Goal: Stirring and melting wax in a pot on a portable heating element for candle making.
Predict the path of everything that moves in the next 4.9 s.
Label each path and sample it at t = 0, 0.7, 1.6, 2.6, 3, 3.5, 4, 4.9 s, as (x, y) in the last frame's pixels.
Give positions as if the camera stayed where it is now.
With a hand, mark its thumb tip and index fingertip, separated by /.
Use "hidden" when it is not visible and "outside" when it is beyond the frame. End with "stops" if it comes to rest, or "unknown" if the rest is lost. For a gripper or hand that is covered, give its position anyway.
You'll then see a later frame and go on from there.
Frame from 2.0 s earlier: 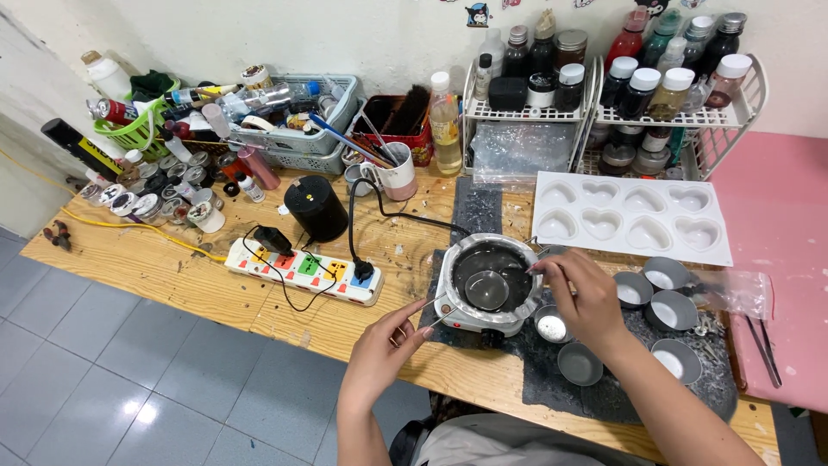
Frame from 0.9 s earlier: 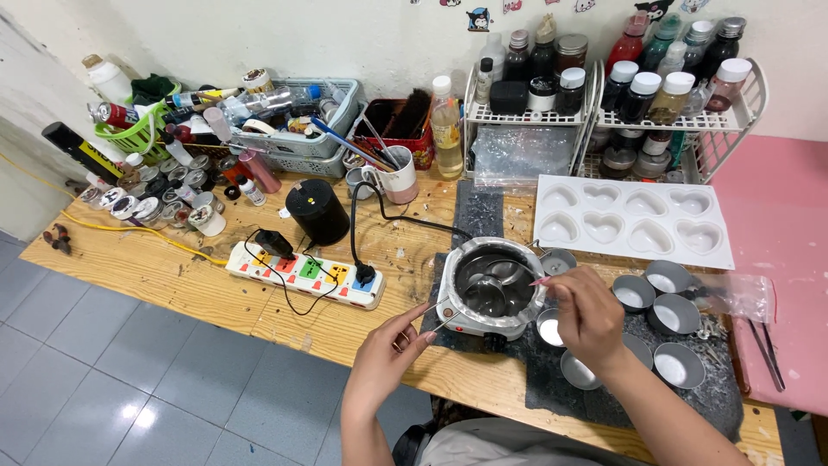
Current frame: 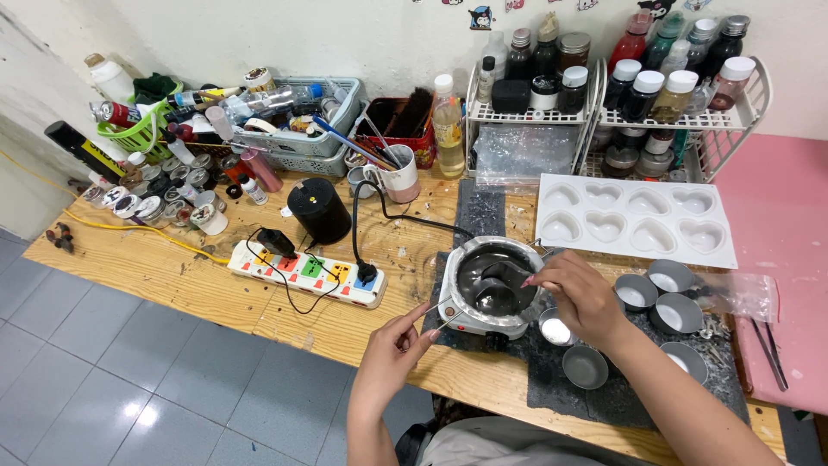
metal spoon: (521, 276) (534, 256) (531, 262) (533, 267) (526, 271) (531, 276) (542, 269) (534, 258)
small metal cup mold: (494, 298) (496, 294) (486, 287) (489, 283) (480, 265) (488, 273) (482, 282) (481, 284)
left hand: (435, 336)/(428, 303) (438, 338)/(430, 304) (454, 354)/(442, 321) (474, 376)/(465, 331) (475, 376)/(465, 331) (485, 376)/(485, 342) (502, 359)/(509, 362) (520, 341)/(536, 353)
right hand: (542, 280)/(538, 276) (560, 259)/(554, 258) (558, 249)/(549, 250) (567, 237)/(555, 246) (546, 271)/(540, 269) (541, 283)/(537, 279) (565, 265)/(555, 262) (554, 253)/(538, 251)

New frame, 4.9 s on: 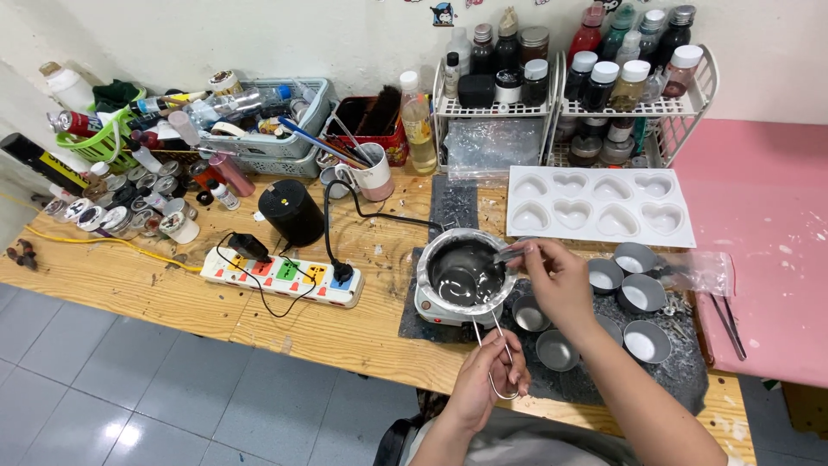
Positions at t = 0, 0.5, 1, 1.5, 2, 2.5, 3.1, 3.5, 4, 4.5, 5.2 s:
metal spoon: (507, 255) (505, 246) (489, 276) (474, 275) (500, 263) (472, 277) (494, 275) (481, 278) (478, 266) (470, 271) (495, 272)
small metal cup mold: (457, 283) (471, 285) (475, 281) (472, 281) (470, 284) (465, 278) (470, 282) (468, 281) (468, 272) (465, 276) (475, 280)
right hand: (526, 248)/(512, 247) (556, 241)/(541, 238) (510, 294)/(497, 281) (488, 291)/(483, 282) (524, 258)/(517, 259) (484, 306)/(479, 293) (516, 281)/(511, 275) (500, 298)/(488, 286) (498, 291)/(486, 277) (492, 283)/(480, 273) (522, 281)/(517, 276)

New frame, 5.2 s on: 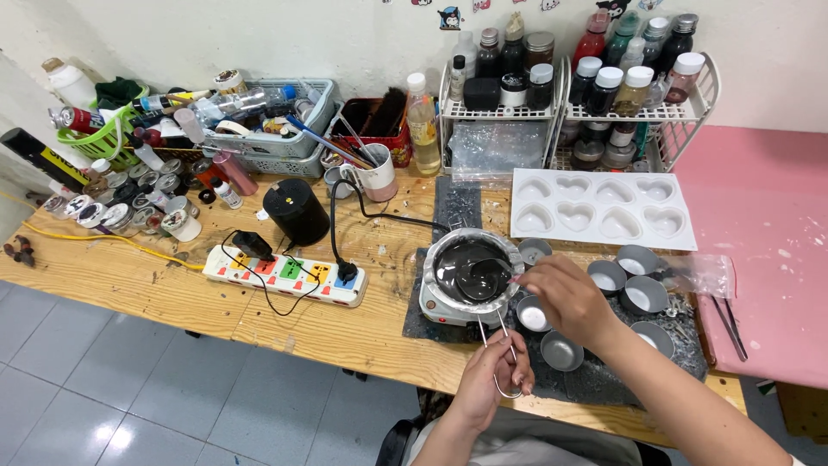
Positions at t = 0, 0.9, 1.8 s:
metal spoon: (505, 271) (520, 260) (477, 273)
small metal cup mold: (484, 278) (476, 283) (468, 274)
right hand: (531, 280)/(526, 274) (550, 237)/(535, 246) (493, 298)/(482, 283)

